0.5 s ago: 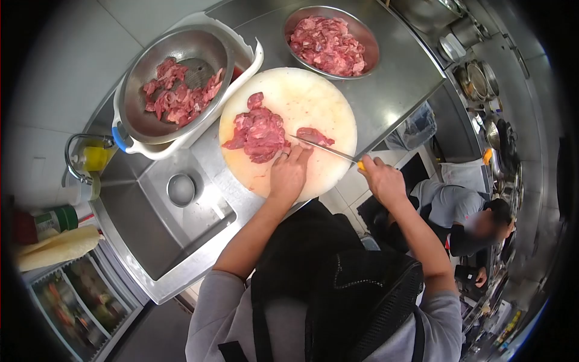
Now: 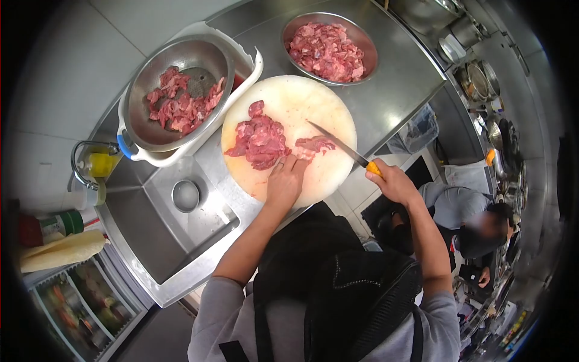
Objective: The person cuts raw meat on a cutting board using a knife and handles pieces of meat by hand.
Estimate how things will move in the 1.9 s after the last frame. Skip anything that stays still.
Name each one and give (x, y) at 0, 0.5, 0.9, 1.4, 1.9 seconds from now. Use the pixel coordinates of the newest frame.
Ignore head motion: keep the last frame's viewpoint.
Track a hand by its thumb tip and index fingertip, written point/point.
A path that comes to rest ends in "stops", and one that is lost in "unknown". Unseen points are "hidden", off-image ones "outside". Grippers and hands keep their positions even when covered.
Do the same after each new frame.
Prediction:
yellow-handled knife: (348, 151) (344, 168) (335, 158) (347, 161) (347, 157)
right hand: (367, 174)/(374, 168) (365, 187)/(375, 181) (360, 175)/(369, 170) (367, 179)/(378, 172) (368, 178)/(379, 172)

